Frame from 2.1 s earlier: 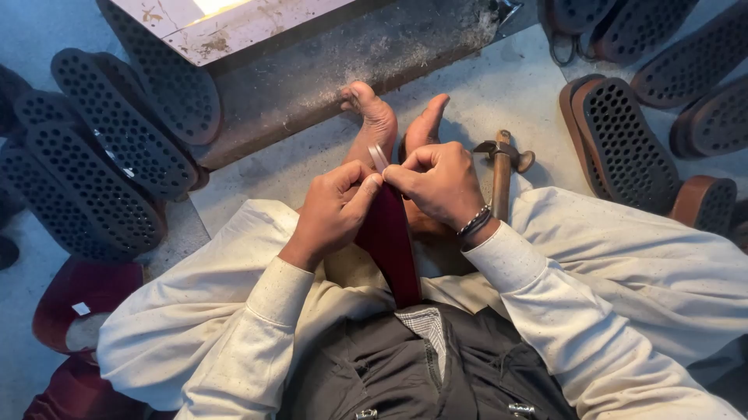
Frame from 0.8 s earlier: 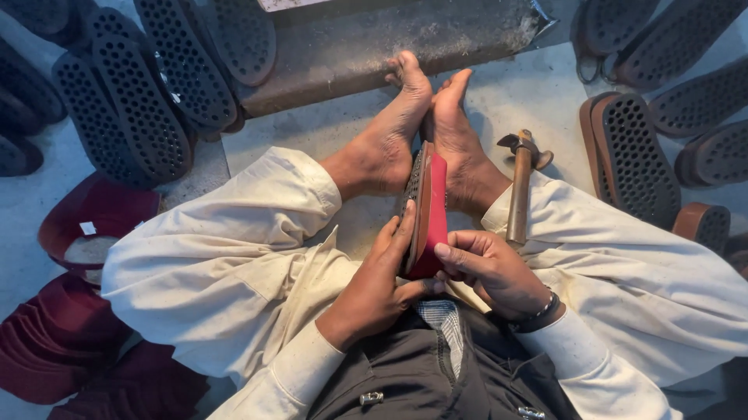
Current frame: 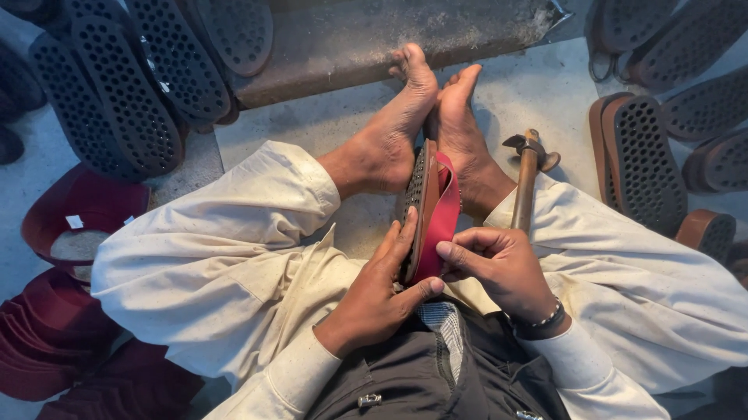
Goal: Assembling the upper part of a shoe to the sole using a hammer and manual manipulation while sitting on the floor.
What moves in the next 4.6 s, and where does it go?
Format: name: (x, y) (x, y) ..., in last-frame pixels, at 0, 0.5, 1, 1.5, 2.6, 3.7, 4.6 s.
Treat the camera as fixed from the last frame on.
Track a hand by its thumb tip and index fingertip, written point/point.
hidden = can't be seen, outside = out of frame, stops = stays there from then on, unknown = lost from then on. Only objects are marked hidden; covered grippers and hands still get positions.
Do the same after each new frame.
maroon sandal with perforated sole: (430, 216) (429, 213) (421, 215) (424, 220) (418, 210) (413, 219) (457, 209)
left hand: (439, 282)/(415, 211) (431, 272)/(415, 210) (414, 254)/(406, 199) (397, 264)/(400, 218) (407, 225)/(410, 179) (425, 178)/(429, 152) (457, 208)/(468, 169)
right hand: (442, 248)/(443, 254) (435, 242)/(439, 246) (436, 212)/(455, 226) (470, 182)/(466, 187) (432, 167)/(436, 168) (434, 168)/(439, 159) (474, 191)/(510, 177)

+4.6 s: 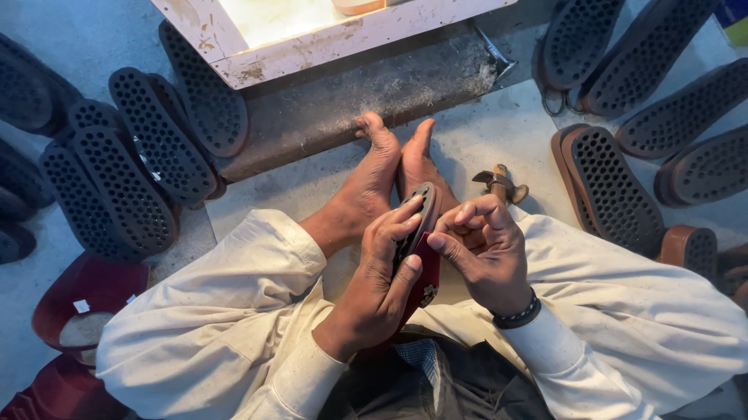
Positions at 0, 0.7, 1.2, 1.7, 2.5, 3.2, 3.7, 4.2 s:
maroon sandal with perforated sole: (417, 259) (423, 254) (373, 261) (383, 278) (381, 297) (368, 264) (343, 239) (346, 237)
wooden-handled hammer: (500, 192) (500, 192) (500, 192) (452, 194) (400, 204) (350, 295) (351, 311) (354, 330)
left hand: (415, 259)/(420, 223) (422, 265)/(428, 230) (364, 282)/(348, 248) (375, 278)/(387, 262) (374, 295)/(384, 280) (375, 282)/(377, 244) (384, 282)/(374, 280) (338, 284)/(357, 258)
right hand: (433, 239)/(462, 223) (433, 234)/(446, 215) (462, 203)/(470, 178) (460, 225)/(458, 177) (424, 237)/(411, 190) (359, 404)/(359, 264) (358, 349)/(360, 271) (376, 317)/(363, 274)

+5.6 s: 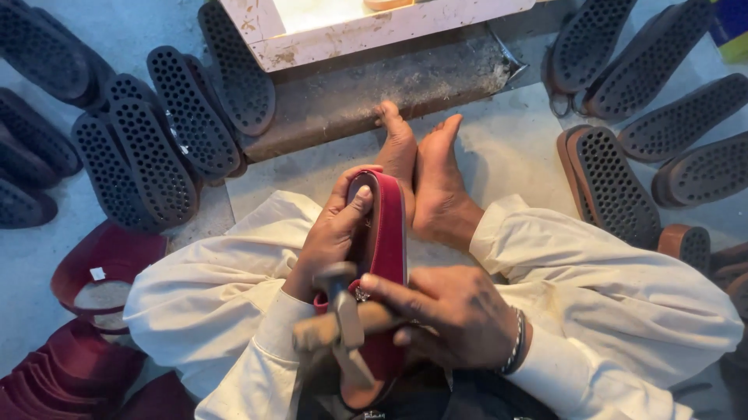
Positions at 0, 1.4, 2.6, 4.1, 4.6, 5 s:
maroon sandal with perforated sole: (376, 280) (400, 289) (339, 163) (420, 222) (399, 244) (387, 262)
wooden-handled hammer: (365, 320) (456, 234) (487, 221) (505, 205) stops
left hand: (369, 190)/(379, 176) (414, 199)/(404, 175) (360, 207)/(343, 176) (418, 260)/(405, 228) (346, 185)/(389, 188) (345, 192)/(373, 196)
right hand: (394, 329)/(368, 275) (447, 231)/(442, 262) (470, 206)/(467, 227) (489, 178)/(469, 167) (453, 187)/(425, 185) (439, 191)/(416, 217)

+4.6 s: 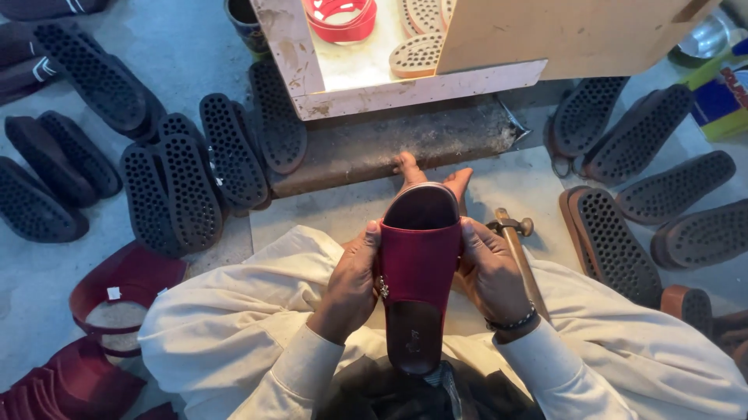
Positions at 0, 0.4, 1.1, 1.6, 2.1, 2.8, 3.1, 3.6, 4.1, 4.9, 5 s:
maroon sandal with perforated sole: (417, 275) (406, 291) (379, 255) (330, 223) (280, 201) hidden hidden hidden hidden hidden hidden
left hand: (375, 217)/(412, 222) (374, 223)/(398, 228) (378, 275)/(358, 240) (349, 275)/(354, 275) (308, 263)/(299, 246) (228, 192)/(235, 180) (306, 206)/(326, 190) (314, 242)/(322, 233) (228, 315)/(228, 298) (111, 332)/(96, 316) (136, 315)/(130, 309)
right hand: (468, 227)/(443, 223) (456, 229)/(434, 252) (413, 249)/(389, 243) (357, 284)/(354, 253) (319, 255)/(319, 260) (220, 166)/(216, 171) (319, 213)/(314, 219) (323, 245)/(322, 244) (249, 313)/(227, 301) (146, 337)/(127, 332) (151, 331)/(133, 325)

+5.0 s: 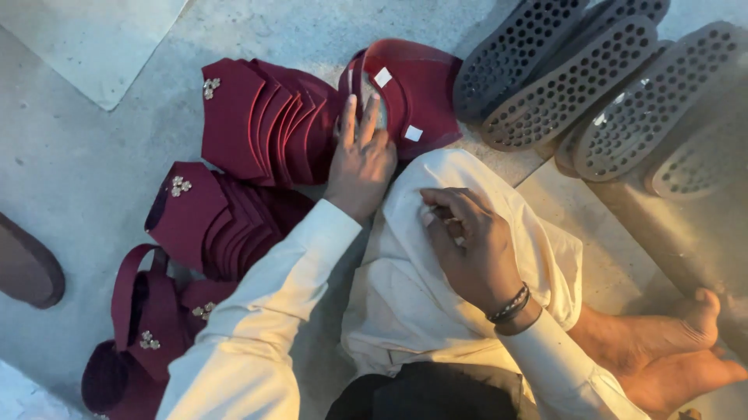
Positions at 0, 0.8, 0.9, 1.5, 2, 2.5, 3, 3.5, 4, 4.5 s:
pair of maroon strapped uppers: (400, 96) (611, 305) (590, 335) (578, 361) (567, 362) (548, 320) (653, 369) outside outside (746, 323)
left hand: (390, 145)/(391, 134) (624, 384)/(616, 373) (602, 418)/(600, 395) outside (569, 407)/(562, 411) (472, 301)/(482, 304) outside outside outside outside
right hand: (434, 217)/(428, 192) (658, 362)/(604, 362) (617, 374)/(596, 386) (604, 384)/(584, 398) (564, 396)/(567, 333) (585, 418)/(651, 362) (642, 390)/(627, 368) (688, 370)/(656, 362) outside outside

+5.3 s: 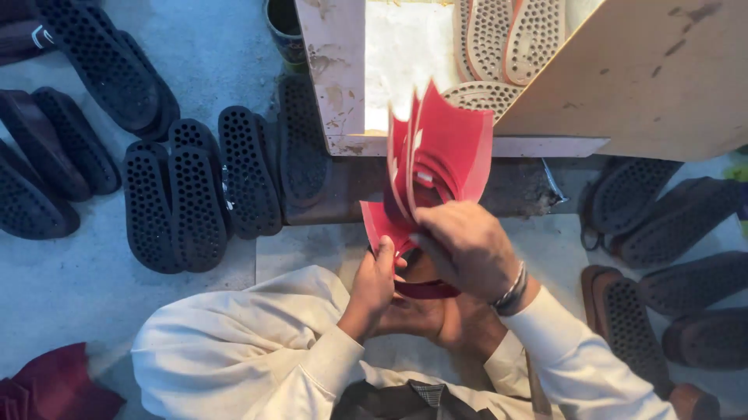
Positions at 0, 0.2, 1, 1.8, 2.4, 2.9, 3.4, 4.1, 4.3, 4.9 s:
stack of maroon strapped uppers: (437, 163) (433, 222) (429, 229) (414, 0) (389, 13) outside (395, 20) (409, 17) (431, 11) outside
left hand: (393, 237)/(403, 260) (385, 243)/(400, 252) (363, 229)/(395, 250) (415, 176)/(398, 189) (421, 181)/(400, 186) (456, 153)/(461, 147) (404, 16)/(384, 11) outside/(389, 3) outside (424, 124)/(442, 118)
right hand: (416, 233)/(412, 214) (420, 280)/(413, 261) (414, 301)/(412, 284) (386, 61)/(396, 42) (383, 70)/(384, 15) (451, 225)/(447, 227) (449, 225)/(446, 231) (449, 221)/(450, 233) (448, 221)/(449, 233) (470, 207)/(474, 198)

